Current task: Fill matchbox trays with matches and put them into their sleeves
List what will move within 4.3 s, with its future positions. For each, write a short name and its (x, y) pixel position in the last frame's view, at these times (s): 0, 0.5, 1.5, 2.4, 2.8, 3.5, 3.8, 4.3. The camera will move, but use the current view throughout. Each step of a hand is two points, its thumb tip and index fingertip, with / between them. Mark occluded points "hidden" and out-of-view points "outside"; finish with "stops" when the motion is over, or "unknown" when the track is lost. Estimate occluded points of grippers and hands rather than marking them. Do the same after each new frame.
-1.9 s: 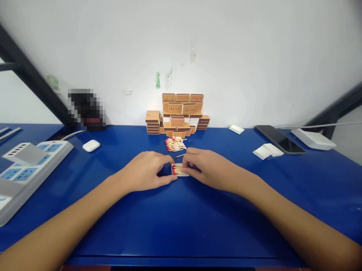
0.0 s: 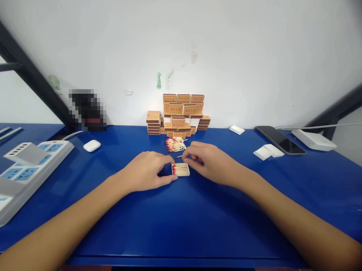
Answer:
small bunch of red-tipped matches: hidden hidden hidden hidden (185, 147) (183, 148) (190, 151) (194, 155)
right hand: (189, 158)/(187, 162) (186, 154)/(187, 158) (190, 149)/(191, 151) (185, 146)/(187, 149) (191, 147)/(193, 151) (187, 148)/(189, 152) (195, 151)/(197, 155) (198, 153)/(203, 160)

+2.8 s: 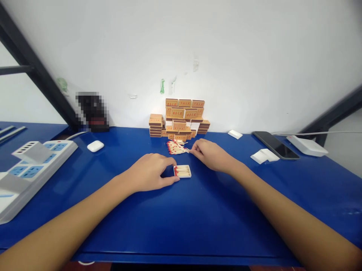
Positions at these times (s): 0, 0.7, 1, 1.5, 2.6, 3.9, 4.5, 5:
small bunch of red-tipped matches: (186, 150) (184, 151) (190, 154) (195, 157) (181, 170) hidden hidden hidden
right hand: (192, 150)/(194, 154) (188, 151)/(189, 154) (195, 154)/(197, 158) (199, 156)/(203, 162) (185, 167)/(185, 170) (185, 167)/(186, 171) stops

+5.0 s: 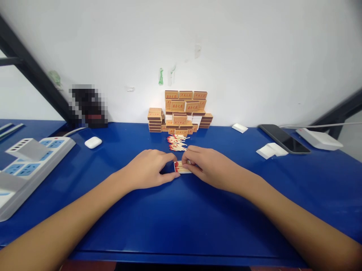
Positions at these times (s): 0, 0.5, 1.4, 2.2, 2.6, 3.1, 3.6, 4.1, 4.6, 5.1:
white matchbox tray: (183, 167) (183, 167) (183, 167) (183, 167) (183, 167) (182, 162) (190, 155) (194, 158) (190, 161) (188, 164)
orange matchbox sleeve: (207, 115) (207, 115) (207, 115) (217, 112) (187, 140) (173, 148) stops
left hand: (178, 175)/(171, 168) (177, 174)/(174, 166) (177, 174)/(174, 166) (177, 170)/(174, 162) (180, 168)/(177, 145) (172, 157)/(173, 146) stops
right hand: (186, 165)/(188, 169) (189, 155)/(188, 158) (217, 132)/(217, 135) (218, 114)/(221, 118) (197, 144)/(199, 147) (188, 171)/(187, 157) (198, 161)/(195, 151) (199, 165)/(201, 158) (199, 166)/(201, 159) (199, 172)/(193, 161)

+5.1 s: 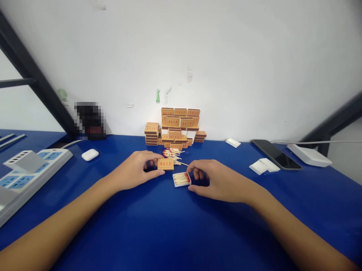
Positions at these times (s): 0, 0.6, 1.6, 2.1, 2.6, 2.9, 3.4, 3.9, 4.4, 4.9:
white matchbox tray: (182, 179) (180, 179) (183, 173) (181, 170) (181, 168) hidden hidden hidden hidden hidden
orange matchbox sleeve: (166, 164) (165, 163) (167, 169) (168, 169) (168, 166) (173, 169) (172, 164) (173, 167) (145, 134) (151, 122)
left hand: (164, 171)/(167, 161) (164, 171)/(167, 161) (165, 177)/(171, 162) (167, 178)/(171, 161) (167, 176)/(171, 160) (172, 179)/(175, 161) (172, 172)/(174, 157) (173, 176)/(176, 163) (147, 139)/(142, 132) (155, 122)/(143, 126)
right hand: (192, 187)/(187, 176) (187, 186)/(189, 179) (191, 180)/(191, 171) (186, 179)/(187, 169) (184, 177)/(185, 166) (179, 178)/(179, 165) (180, 177)/(173, 157) (184, 175)/(172, 156) (191, 165)/(186, 157) (193, 163)/(190, 163)

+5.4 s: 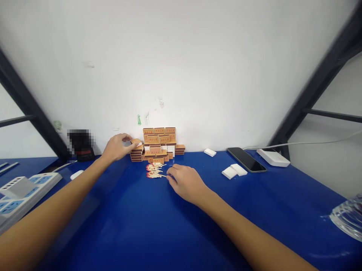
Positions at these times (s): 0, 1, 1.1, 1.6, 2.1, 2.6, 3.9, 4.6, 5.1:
white matchbox tray: (210, 152) (210, 152) (210, 152) (210, 152) (210, 152) (210, 152) (202, 154) (152, 193) (151, 190)
left hand: (138, 143)/(133, 142) (141, 142)/(131, 138) (141, 142)/(131, 138) (145, 145)/(129, 137) (144, 145)/(130, 141) (143, 149)/(130, 141) (145, 176)/(146, 171) (159, 201)/(155, 183) (145, 197)/(142, 187)
right hand: (168, 176)/(169, 178) (169, 176)/(169, 179) (169, 176)/(169, 179) (170, 176)/(170, 179) (170, 176)/(170, 179) (170, 176)/(170, 179) (202, 156)/(206, 151) (165, 181)/(163, 180) (155, 178)/(157, 174)

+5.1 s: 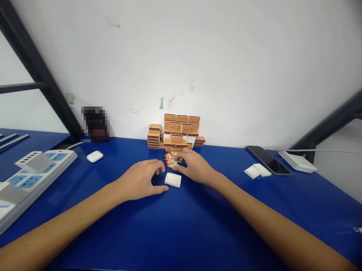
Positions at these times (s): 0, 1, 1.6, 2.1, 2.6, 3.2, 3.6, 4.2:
bunch of red-tipped matches: (173, 163) (185, 170) (185, 171) (186, 167) (172, 184) stops
right hand: (174, 168)/(176, 164) (187, 173)/(190, 170) (185, 172)/(191, 175) (188, 169)/(193, 174) (175, 184)/(178, 184) (184, 181)/(183, 186) (183, 180)/(182, 185) (183, 176)/(183, 180)

